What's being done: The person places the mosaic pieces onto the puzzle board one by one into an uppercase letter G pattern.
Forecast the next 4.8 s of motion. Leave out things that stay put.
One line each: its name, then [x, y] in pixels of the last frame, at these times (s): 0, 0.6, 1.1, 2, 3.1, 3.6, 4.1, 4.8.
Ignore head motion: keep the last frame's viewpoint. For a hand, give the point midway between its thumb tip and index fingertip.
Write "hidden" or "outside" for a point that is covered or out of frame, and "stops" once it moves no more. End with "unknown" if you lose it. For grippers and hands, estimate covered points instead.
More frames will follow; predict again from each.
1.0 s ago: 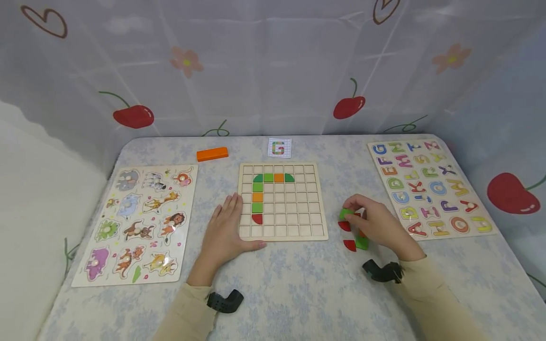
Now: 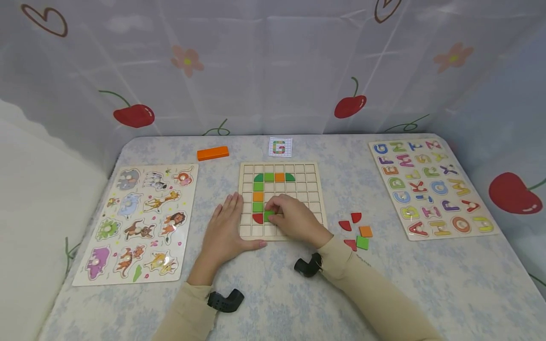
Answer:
orange square tile: [365, 231] [365, 231] [365, 231] [364, 230] [292, 215] [282, 216] stops
right hand: [269, 215] [273, 222] [317, 221] [366, 231] [292, 217] [282, 218] [282, 222] [347, 212]

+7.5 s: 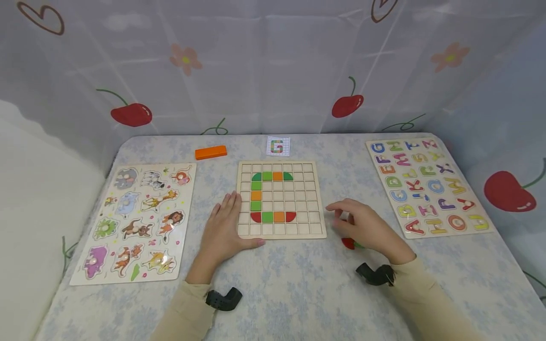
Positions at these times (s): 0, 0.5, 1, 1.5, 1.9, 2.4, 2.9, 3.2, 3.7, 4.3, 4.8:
light green square tile: [358, 244] [359, 240] [361, 237] [337, 214] [305, 208] [290, 205] stops
right hand: [331, 218] [359, 237] [362, 238] [339, 214] [307, 207] [292, 205] [293, 208] [304, 206] [340, 218] [342, 223] [348, 223]

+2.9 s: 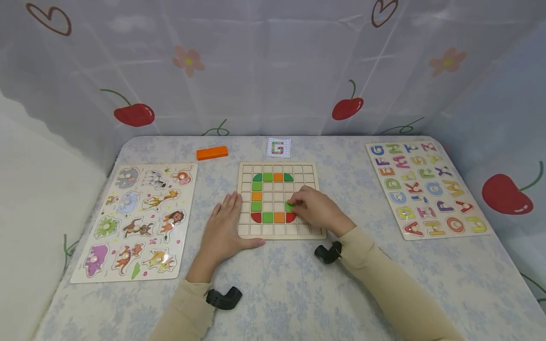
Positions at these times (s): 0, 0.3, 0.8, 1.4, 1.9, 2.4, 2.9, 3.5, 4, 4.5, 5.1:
red quarter-circle tile: [342, 225] [342, 225] [342, 225] [343, 220] [345, 220] [347, 220] [347, 219] [305, 197] [289, 194] stops
right hand: [293, 208] [304, 206] [339, 219] [341, 224] [347, 223] [347, 223] [346, 220] [305, 197] [289, 195] [288, 196] [301, 198]

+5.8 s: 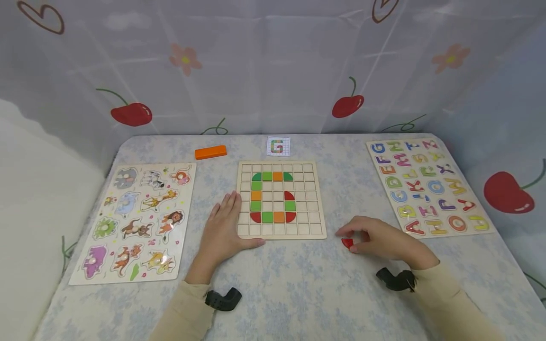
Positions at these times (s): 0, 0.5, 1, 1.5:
red quarter-circle tile: [347, 242] [349, 236] [350, 233] [322, 204]
right hand: [345, 242] [349, 239] [352, 235] [324, 206]

